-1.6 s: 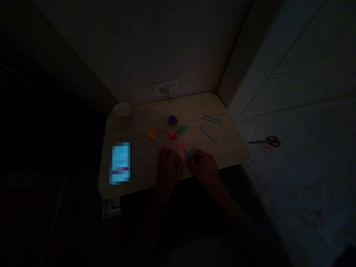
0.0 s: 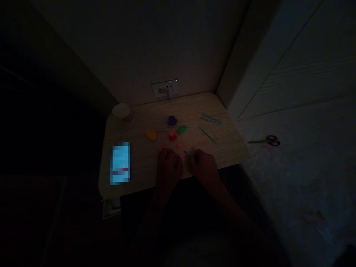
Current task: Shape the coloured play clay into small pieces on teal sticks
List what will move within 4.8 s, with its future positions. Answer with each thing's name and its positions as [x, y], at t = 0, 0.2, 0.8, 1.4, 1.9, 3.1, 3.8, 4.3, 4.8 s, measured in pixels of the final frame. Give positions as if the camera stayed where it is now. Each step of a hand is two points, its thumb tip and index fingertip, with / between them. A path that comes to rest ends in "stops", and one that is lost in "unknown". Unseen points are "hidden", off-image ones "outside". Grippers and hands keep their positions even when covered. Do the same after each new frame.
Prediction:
right hand: [191, 156]/[191, 159] [192, 155]/[192, 159] [193, 155]/[193, 158] [192, 156]/[192, 159] [192, 158]/[192, 160] [192, 158]/[192, 160] [195, 154]/[195, 158] [195, 154]/[195, 158] [197, 148]/[194, 152]

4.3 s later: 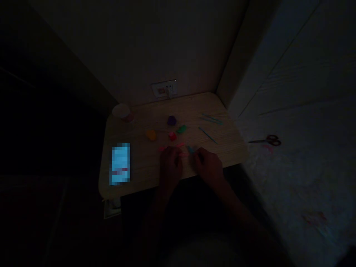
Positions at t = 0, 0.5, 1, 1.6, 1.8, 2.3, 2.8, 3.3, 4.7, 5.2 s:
teal plastic clay knife: [191, 151] [191, 149] [184, 154] [183, 154] [185, 152] [184, 154] [185, 151] [182, 154] stops
right hand: [195, 154]/[194, 158] [197, 149]/[194, 153] [187, 152]/[189, 151] [188, 151]/[189, 151] [189, 149]/[193, 149] [188, 150]/[189, 151] [189, 149]/[191, 149] [185, 151]/[185, 152] [188, 147]/[189, 148] [187, 148]/[187, 150]

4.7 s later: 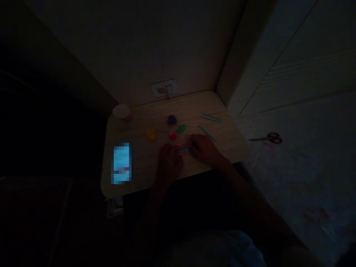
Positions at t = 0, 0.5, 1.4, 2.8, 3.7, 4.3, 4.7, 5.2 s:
teal plastic clay knife: [185, 150] [184, 152] [191, 147] [183, 154] [190, 148] [191, 148] [191, 145] [186, 151]
right hand: [189, 146]/[189, 147] [187, 147]/[188, 149] [198, 141]/[199, 145] [186, 149]/[187, 150] [195, 143]/[197, 148] [195, 143]/[196, 148] [197, 145]/[197, 148] [191, 153]/[193, 153]

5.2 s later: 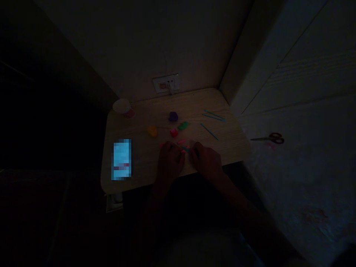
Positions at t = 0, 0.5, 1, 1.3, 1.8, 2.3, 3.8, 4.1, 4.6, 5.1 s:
right hand: [192, 151]/[194, 151] [194, 147]/[196, 148] [194, 147]/[196, 148] [195, 147]/[196, 148] [199, 145]/[197, 148] [198, 145]/[196, 147] [188, 152]/[182, 149] [190, 152]/[182, 150] [188, 149]/[187, 146] [188, 148]/[186, 146]

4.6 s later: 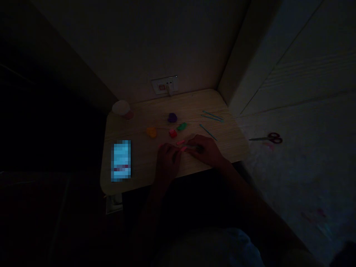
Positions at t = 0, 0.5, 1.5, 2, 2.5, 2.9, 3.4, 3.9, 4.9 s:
right hand: [187, 150]/[186, 147] [187, 149]/[185, 147] [187, 151]/[186, 149] [188, 151]/[187, 150] [198, 147]/[198, 143] [198, 153]/[197, 155] [193, 155]/[192, 158] [195, 153]/[195, 154] [191, 155]/[191, 158]

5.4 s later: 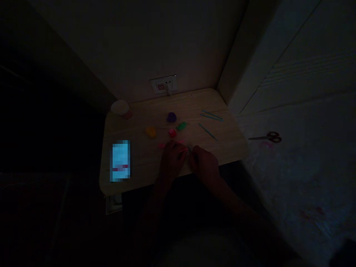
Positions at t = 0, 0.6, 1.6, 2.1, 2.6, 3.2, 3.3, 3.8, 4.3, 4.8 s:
right hand: [191, 155]/[190, 157] [195, 153]/[195, 155] [197, 152]/[198, 155] [195, 153]/[195, 155] [192, 153]/[193, 155] [193, 153]/[192, 156] [192, 153]/[192, 156] [192, 153]/[193, 156] [193, 153]/[193, 155] [194, 152]/[191, 153]

